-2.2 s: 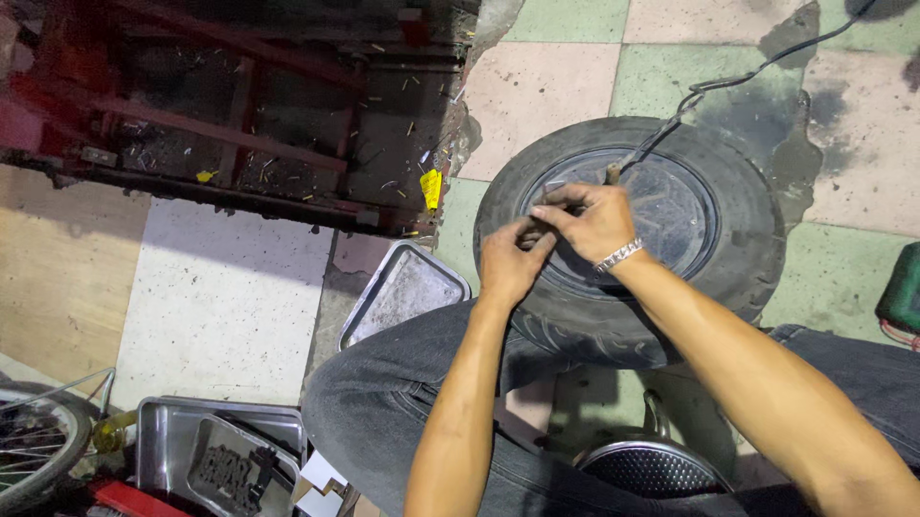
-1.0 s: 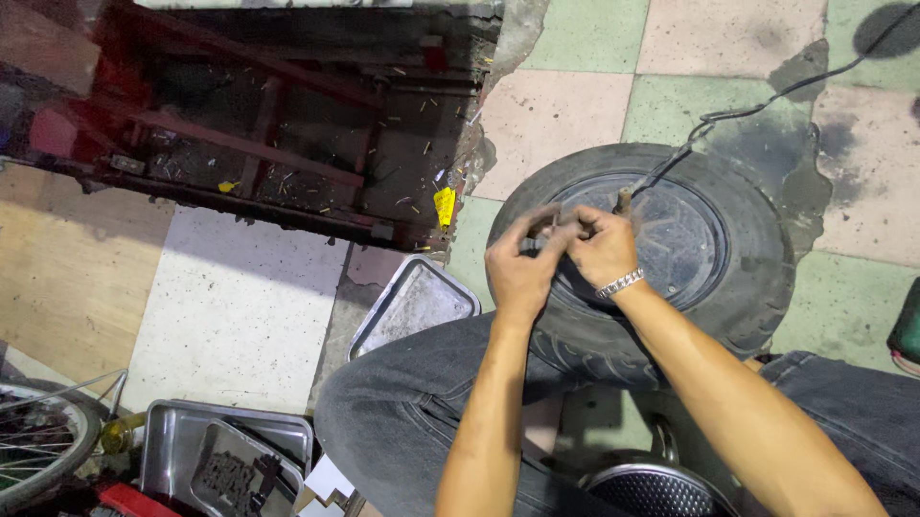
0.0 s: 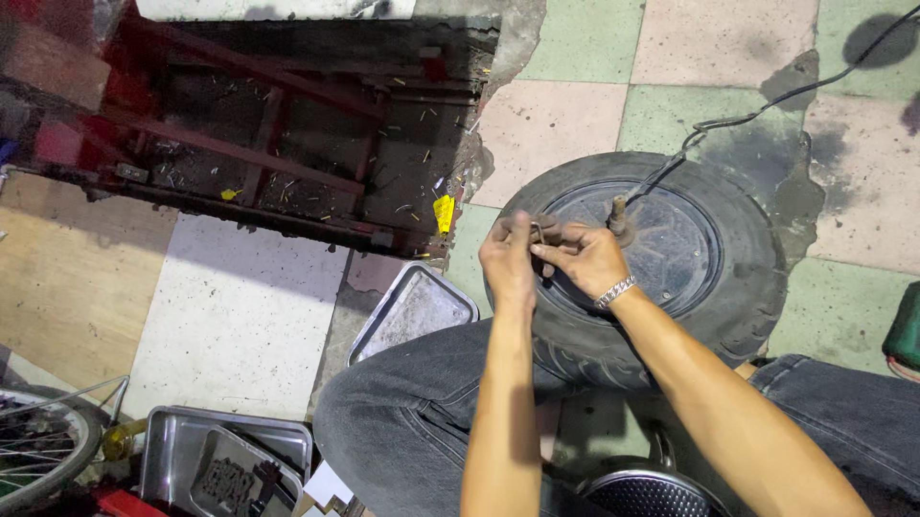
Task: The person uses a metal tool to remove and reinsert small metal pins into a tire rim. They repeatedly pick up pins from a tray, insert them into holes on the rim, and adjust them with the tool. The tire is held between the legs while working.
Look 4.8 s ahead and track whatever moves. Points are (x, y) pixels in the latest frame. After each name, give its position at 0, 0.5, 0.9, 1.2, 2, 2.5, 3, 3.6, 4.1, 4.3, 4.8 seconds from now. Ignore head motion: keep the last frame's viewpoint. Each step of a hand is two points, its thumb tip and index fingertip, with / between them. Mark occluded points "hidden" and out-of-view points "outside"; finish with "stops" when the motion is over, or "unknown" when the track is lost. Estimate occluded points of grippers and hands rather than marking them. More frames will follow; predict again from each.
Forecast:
metal hex key: (539, 234) (539, 234) (539, 234) (554, 239) (572, 236) (538, 224) (543, 222) (547, 221) (548, 235) (548, 240) (548, 245)
left hand: (519, 213)/(529, 221) (584, 230)/(576, 218) (524, 219)/(516, 210) (561, 195)/(549, 201) (571, 199)/(561, 210) (520, 206)/(526, 206) (566, 222)/(555, 214) (560, 214)/(535, 233) (558, 229)/(538, 220) (548, 238)/(539, 225) (539, 234)/(538, 223)
right hand: (538, 252)/(536, 239) (561, 240)/(562, 238) (543, 253)/(542, 236) (547, 255)/(555, 250) (557, 254)/(555, 239) (544, 249)/(541, 240) (564, 220)/(564, 239) (561, 219)/(565, 241) (555, 237)/(562, 235) (553, 250)/(551, 237) (547, 253)/(549, 243)

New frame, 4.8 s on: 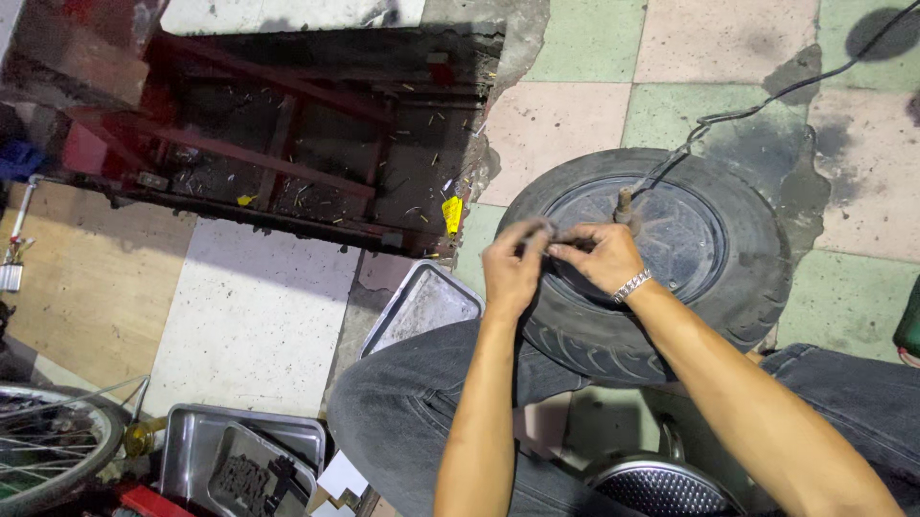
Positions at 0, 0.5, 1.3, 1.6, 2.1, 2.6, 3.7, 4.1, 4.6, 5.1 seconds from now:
black tire with hub motor rim and cable: (643, 266) (648, 266) (656, 270) (661, 280) (661, 280) (661, 280) (661, 280) (661, 280) (657, 271) (649, 275)
metal hex key: (555, 240) (536, 233) (631, 329) (631, 303) (637, 291) (633, 283) (662, 330) (647, 318) hidden hidden
left hand: (545, 229)/(544, 218) (536, 230)/(527, 225) (609, 280)/(604, 293) (592, 293)/(587, 291) (602, 302)/(599, 296) (605, 307)/(601, 300) (618, 310)/(612, 305) (604, 303)/(598, 298) (526, 266)/(537, 265) (538, 232)/(530, 235)
right hand: (553, 248)/(556, 239) (603, 394)/(597, 316) (628, 362)/(635, 332) (679, 303)/(679, 310) (679, 275)/(678, 272) (657, 256)/(669, 243) (656, 400)/(721, 361) (648, 380)/(693, 332) (743, 225)/(793, 223) (784, 298)/(746, 301)

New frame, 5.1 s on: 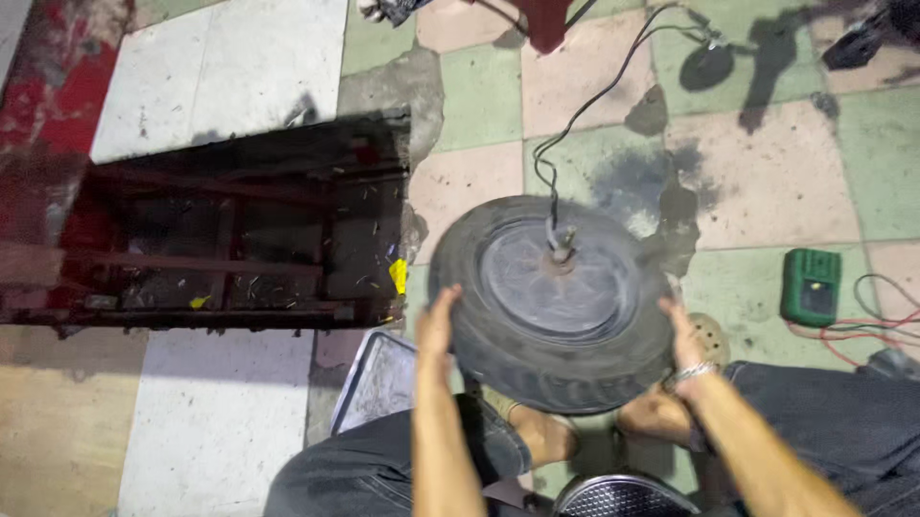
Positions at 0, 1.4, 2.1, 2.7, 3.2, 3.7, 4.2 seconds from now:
black tire with hub motor rim and cable: (553, 302) (559, 260) (572, 254) (573, 255) (575, 254) (567, 248) (580, 242)
metal hex key: hidden (645, 274) (668, 266) (667, 268) (668, 267) (680, 256) (691, 246)
left hand: (454, 283)/(455, 284) (481, 285)/(496, 315) (484, 287)/(499, 309) (479, 295)/(490, 303) (479, 293)/(492, 309) (470, 284)/(483, 302) (534, 288)/(521, 273)
right hand: (673, 296)/(652, 303) (578, 316)/(632, 259) (597, 306)/(644, 255) (597, 304)/(646, 254) (600, 301)/(651, 251) (611, 291)/(651, 250) (624, 282)/(665, 244)

